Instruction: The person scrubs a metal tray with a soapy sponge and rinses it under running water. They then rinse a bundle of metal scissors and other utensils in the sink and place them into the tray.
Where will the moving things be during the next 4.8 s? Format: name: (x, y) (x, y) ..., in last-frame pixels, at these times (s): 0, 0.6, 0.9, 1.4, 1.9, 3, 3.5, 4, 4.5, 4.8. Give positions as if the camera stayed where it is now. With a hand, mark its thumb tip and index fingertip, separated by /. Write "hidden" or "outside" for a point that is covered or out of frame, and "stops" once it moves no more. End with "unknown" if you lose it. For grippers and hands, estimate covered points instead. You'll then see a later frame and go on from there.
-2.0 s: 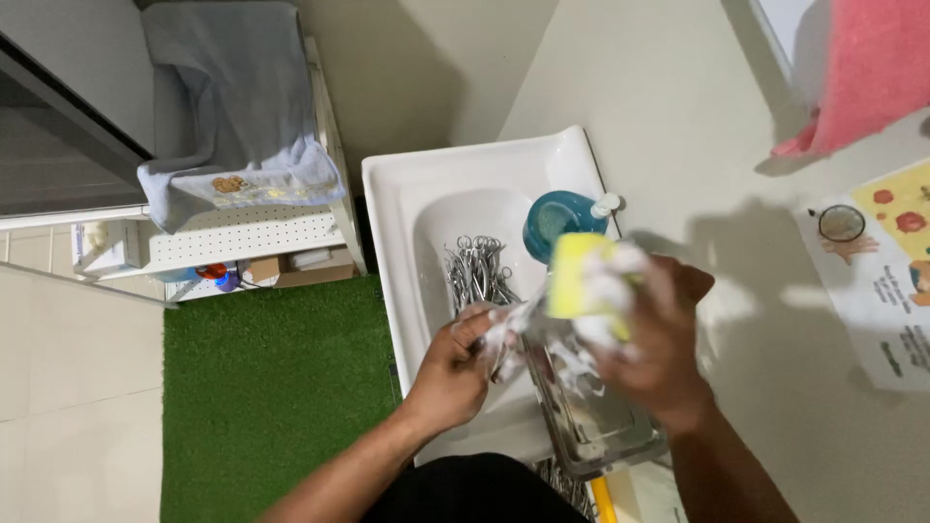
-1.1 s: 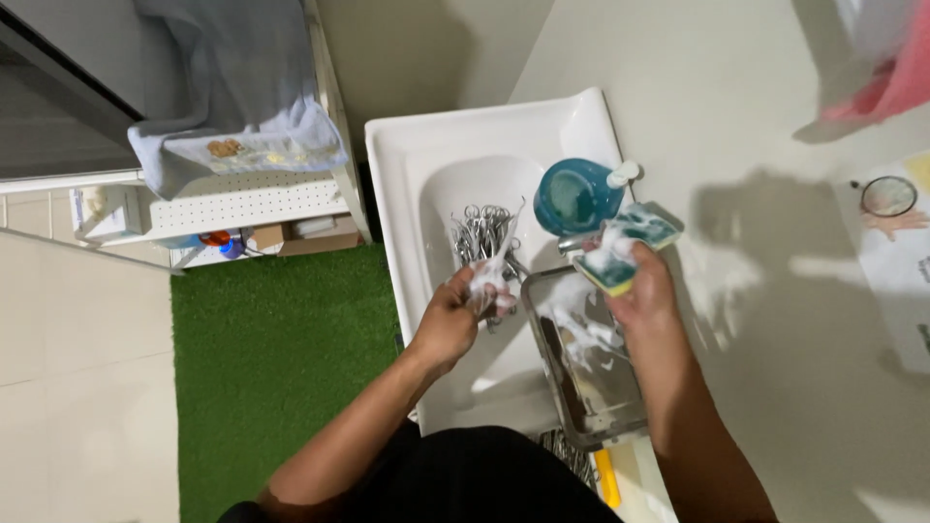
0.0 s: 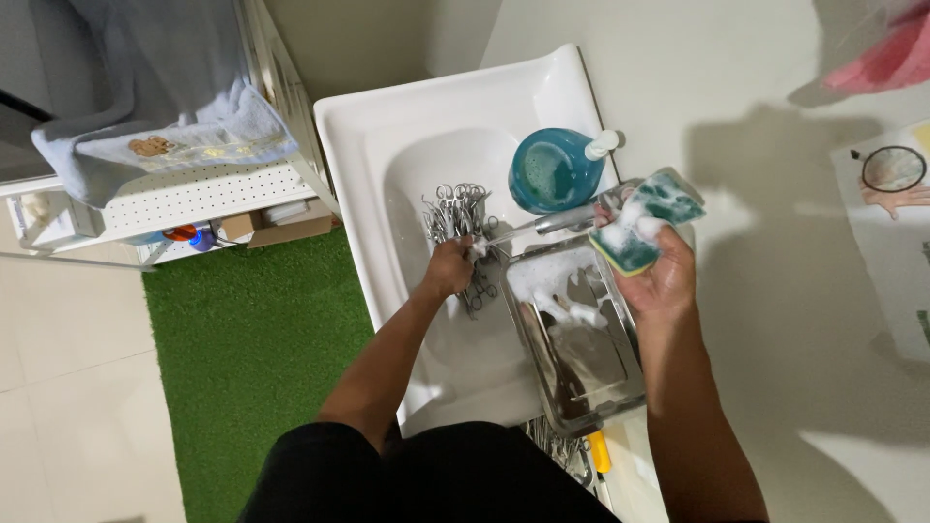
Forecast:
yellow and green sponge: (645, 221) (621, 240) (629, 215) (589, 232) (508, 297) (504, 299) (542, 268) (608, 248) (552, 324) (470, 353)
thin metal hooked instrument: (503, 237) (500, 235) (474, 229) (468, 218) (493, 232) (515, 242) (484, 277) (480, 241) (477, 264) (494, 247)
left hand: (466, 253)/(471, 240) (475, 248)/(485, 240) (470, 253)/(481, 236) (463, 256)/(477, 231) (470, 288)/(484, 258) (469, 314)/(485, 289) (472, 311)/(485, 291) (461, 288)/(474, 276) (466, 263)/(483, 247) (477, 279)/(497, 279)
right hand: (645, 225)/(646, 184) (637, 237)/(609, 209) (600, 239)/(623, 198) (566, 256)/(582, 215) (519, 322)/(513, 271) (525, 333)/(504, 305) (550, 301)/(539, 255) (664, 265)/(581, 213) (569, 362)/(513, 291) (488, 388)/(462, 316)

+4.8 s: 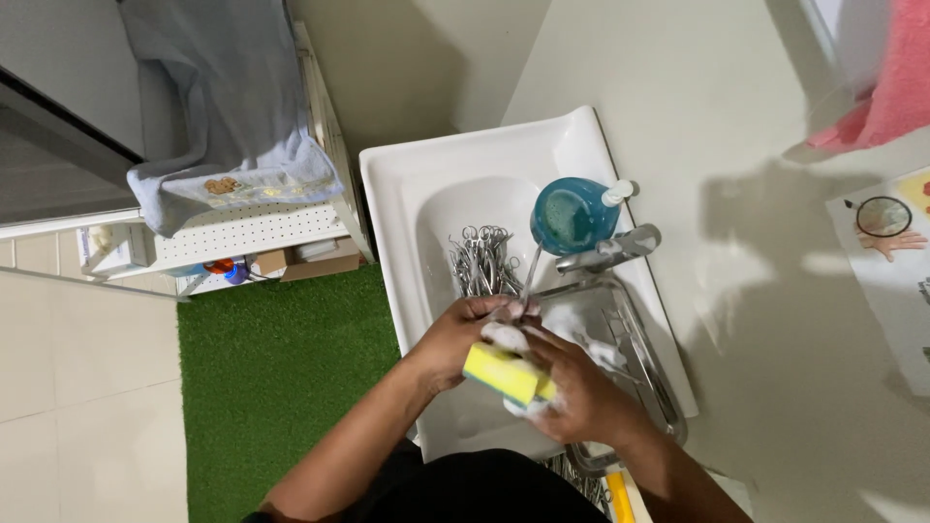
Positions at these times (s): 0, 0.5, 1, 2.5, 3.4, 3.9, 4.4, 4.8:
yellow and green sponge: (507, 375) (596, 295) (592, 237) (589, 251) (568, 279) (582, 295) (538, 302) (550, 313)
thin metal hooked instrument: (529, 282) (515, 275) (534, 301) (527, 304) (516, 310) (509, 291) (527, 279) (500, 311)
left hand: (514, 309)/(531, 311) (501, 322)/(525, 298) (505, 358)/(526, 324) (493, 361)/(511, 328) (491, 358)/(508, 340) (497, 332)/(507, 322) (486, 345)/(505, 323) (500, 342)/(512, 318)
right hand: (522, 409)/(502, 340) (616, 299)/(600, 261) (588, 296)/(584, 251) (589, 303)/(591, 270) (567, 321)/(558, 274) (595, 317)/(592, 259) (557, 347)/(548, 311) (555, 340)/(550, 312)

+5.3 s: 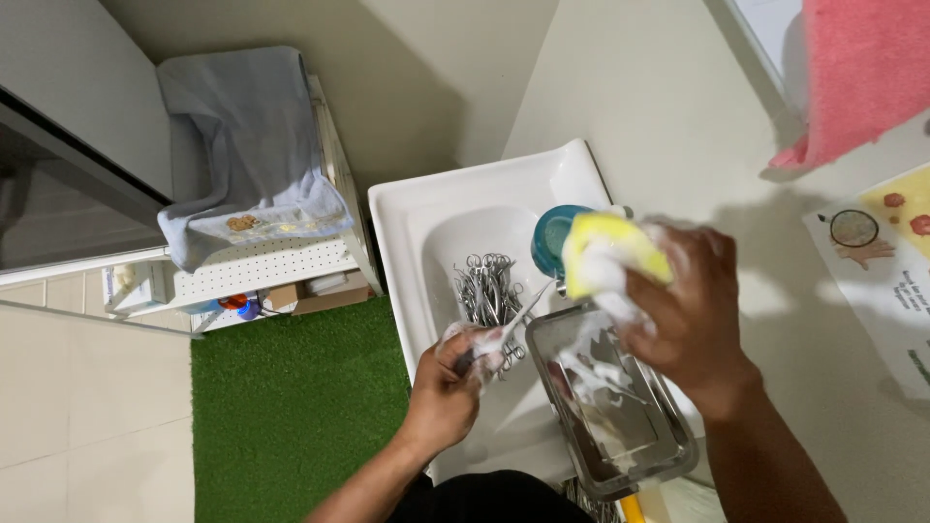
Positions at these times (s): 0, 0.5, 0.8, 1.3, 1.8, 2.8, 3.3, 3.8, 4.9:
yellow and green sponge: (610, 259) (583, 289) (560, 292) (618, 318) (691, 340) (682, 328) (611, 315) (537, 358) (540, 363)
thin metal hooked instrument: (523, 312) (513, 314) (512, 334) (479, 320) hidden hidden hidden hidden hidden
flat slim metal instrument: hidden hidden hidden hidden hidden hidden (518, 317) (540, 319) (542, 302)
left hand: (495, 363)/(510, 342) (497, 356)/(509, 342) (498, 368)/(511, 344) (483, 333)/(485, 324) (479, 321)/(479, 314) (609, 379)/(625, 366) (520, 311)/(529, 318) (513, 379)/(534, 362) (508, 376)/(524, 353)
right hand: (597, 310)/(592, 277) (580, 318)/(578, 285) (570, 327)/(561, 308) (619, 351)/(622, 309) (686, 369)/(712, 331) (679, 353)/(688, 313) (619, 347)/(616, 300) (560, 398)/(546, 369) (559, 406)/(549, 377)

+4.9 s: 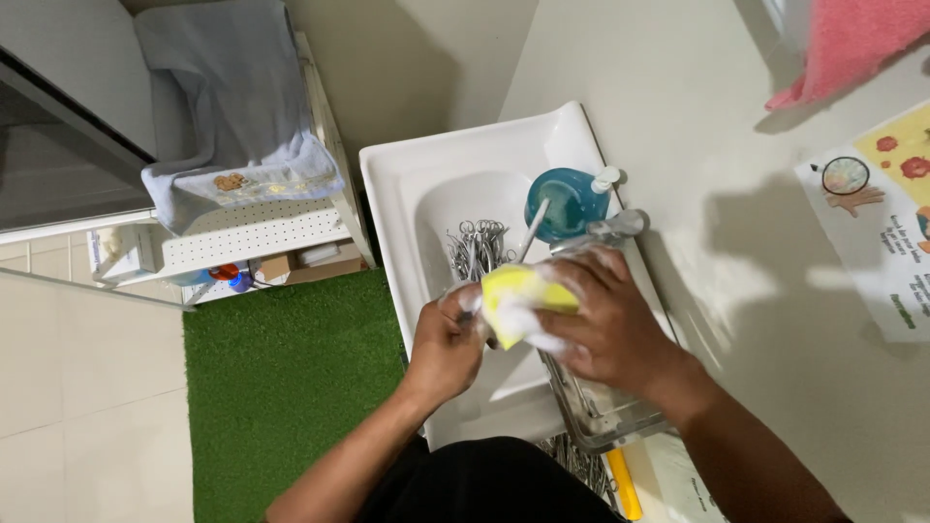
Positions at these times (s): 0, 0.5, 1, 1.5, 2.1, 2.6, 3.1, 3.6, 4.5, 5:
yellow and green sponge: (523, 304) (524, 296) (522, 292) (577, 234) (606, 228) (628, 208) (568, 283) (498, 294) (597, 216) (565, 262)
flat slim metal instrument: (526, 245) (520, 244) (512, 245) (508, 290) (514, 265) (532, 280) (511, 276) (471, 287) (522, 273) (519, 297)
left hand: (491, 319)/(508, 297) (485, 323)/(498, 313) (479, 322)/(497, 317) (474, 332)/(499, 314) (485, 332)/(510, 323) (481, 339)/(507, 325) (466, 271)/(486, 251) (490, 296)/(501, 276) (489, 333)/(511, 299) (494, 340)/(515, 315)
right hand: (542, 346)/(532, 317) (545, 329)/(537, 297) (528, 321)/(529, 272) (565, 264)/(568, 221) (589, 258)/(597, 216) (626, 231)/(644, 173) (579, 308)/(564, 241) (506, 322)/(517, 265) (585, 264)/(580, 222) (566, 300)/(581, 254)

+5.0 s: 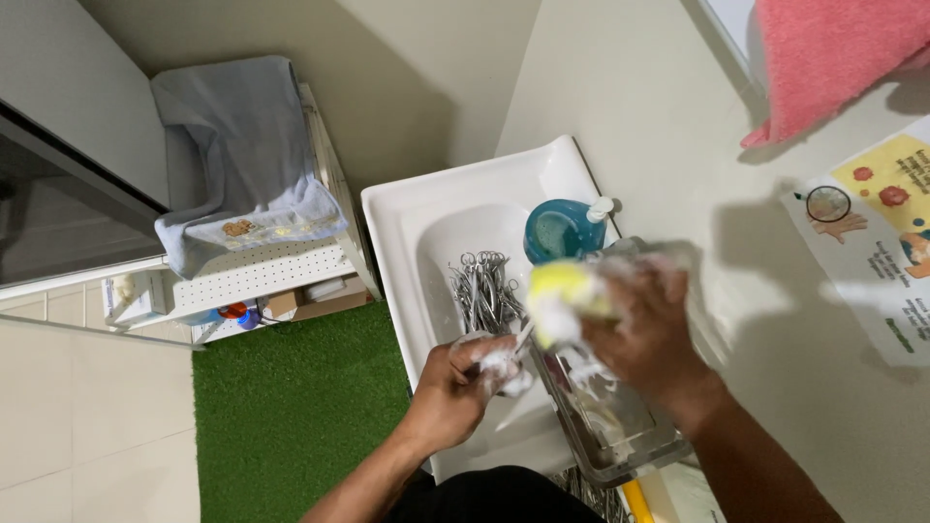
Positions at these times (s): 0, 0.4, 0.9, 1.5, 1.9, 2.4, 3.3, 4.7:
yellow and green sponge: (567, 299) (560, 319) (609, 310) (576, 291) (556, 327) (585, 287) (606, 355) (606, 352)
rectangular metal tray: (607, 402) (607, 402) (607, 402) (607, 402) (607, 402) (607, 402) (607, 402) (599, 369)
flat slim metal instrument: (523, 334) (518, 346) (524, 308) (524, 328) (510, 299) (530, 328) hidden hidden
left hand: (501, 378)/(520, 351) (506, 372)/(516, 346) (506, 365)/(512, 339) (509, 375)/(520, 343) (494, 359)/(499, 331) (507, 381)/(519, 354) (490, 331)/(483, 327) (522, 339)/(517, 333)
right hand: (570, 335)/(582, 291) (567, 341)/(572, 303) (614, 336)/(596, 283) (572, 325)/(576, 282) (569, 355)/(567, 303) (591, 306)/(587, 273) (606, 382)/(621, 345) (602, 374)/(624, 341)

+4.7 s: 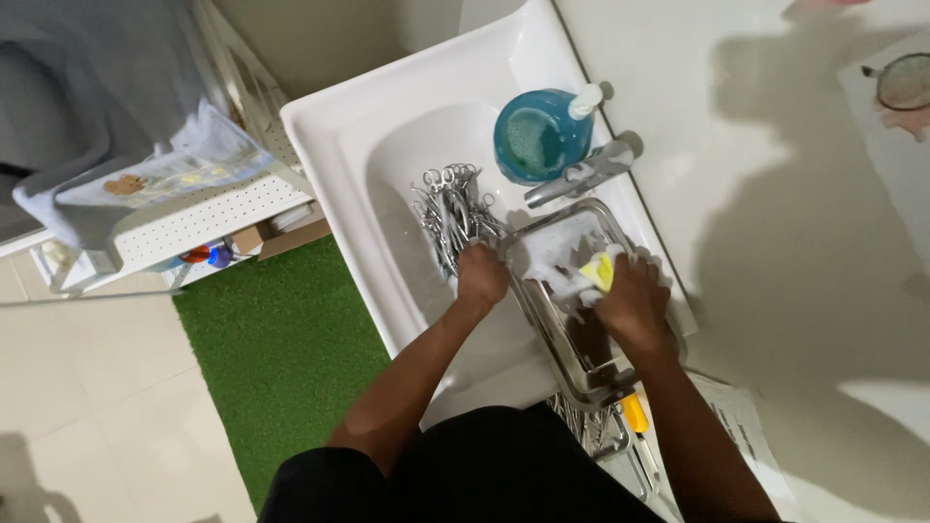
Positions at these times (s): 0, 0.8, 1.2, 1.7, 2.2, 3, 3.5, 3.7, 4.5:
yellow and green sponge: (597, 273) (597, 276) (575, 275) (504, 248) (458, 247) (347, 282) (415, 300) (452, 272) (428, 190)
rectangular metal tray: (589, 301) (596, 303) (573, 312) (465, 260) (391, 276) (383, 260) (353, 257) (335, 269) (379, 280)
left hand: (502, 263)/(497, 258) (505, 257)/(493, 241) (482, 278)/(487, 246) (391, 287)/(385, 258) (356, 349)/(333, 314) (379, 342)/(330, 281) (333, 315)/(325, 287) (319, 330)/(308, 297) (372, 367)/(369, 332)
right hand: (593, 299)/(618, 258) (593, 307)/(611, 275) (577, 309)/(594, 275) (497, 286)/(513, 249) (445, 283)/(466, 244) (365, 309)/(358, 263) (438, 323)/(415, 298) (467, 298)/(453, 269) (413, 226)/(437, 191)

